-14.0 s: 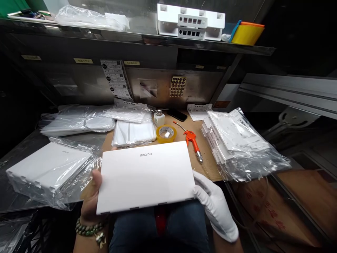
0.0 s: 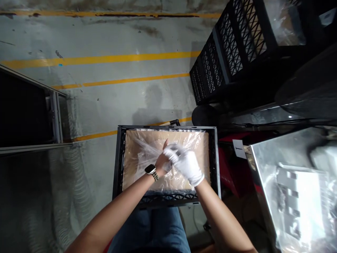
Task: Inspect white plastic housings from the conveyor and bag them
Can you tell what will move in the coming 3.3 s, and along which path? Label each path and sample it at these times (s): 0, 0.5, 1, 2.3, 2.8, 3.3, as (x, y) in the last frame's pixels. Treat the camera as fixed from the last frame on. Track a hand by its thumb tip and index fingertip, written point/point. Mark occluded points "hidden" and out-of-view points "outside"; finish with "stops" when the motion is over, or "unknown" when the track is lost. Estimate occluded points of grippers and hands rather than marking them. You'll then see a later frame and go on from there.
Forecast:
clear plastic liner bag: (167, 156) (170, 160) (172, 157) (175, 159) (173, 159) (172, 161)
left hand: (177, 154)/(174, 150) (177, 151)/(179, 155) (173, 156)/(173, 159) (180, 155)/(179, 153) (173, 162)/(176, 163) (175, 161)/(172, 162)
right hand: (166, 151)/(167, 148) (176, 161)/(178, 164) (171, 147)/(175, 153) (180, 156)/(179, 158) (176, 152)/(178, 153) (171, 165)/(173, 171)

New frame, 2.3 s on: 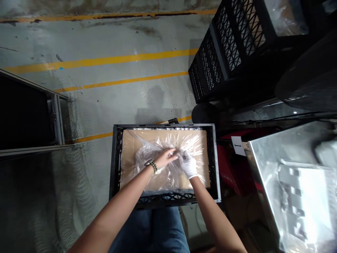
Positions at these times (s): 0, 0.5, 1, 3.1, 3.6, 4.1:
left hand: (178, 154)/(177, 151) (171, 161)/(174, 161) (173, 159)/(170, 161) (170, 157)/(172, 154) (169, 155)/(171, 153) (168, 153)/(168, 155)
right hand: (178, 155)/(177, 156) (173, 151)/(176, 152) (169, 164)/(171, 170) (172, 158)/(174, 160) (171, 149)/(168, 148) (173, 150)/(171, 150)

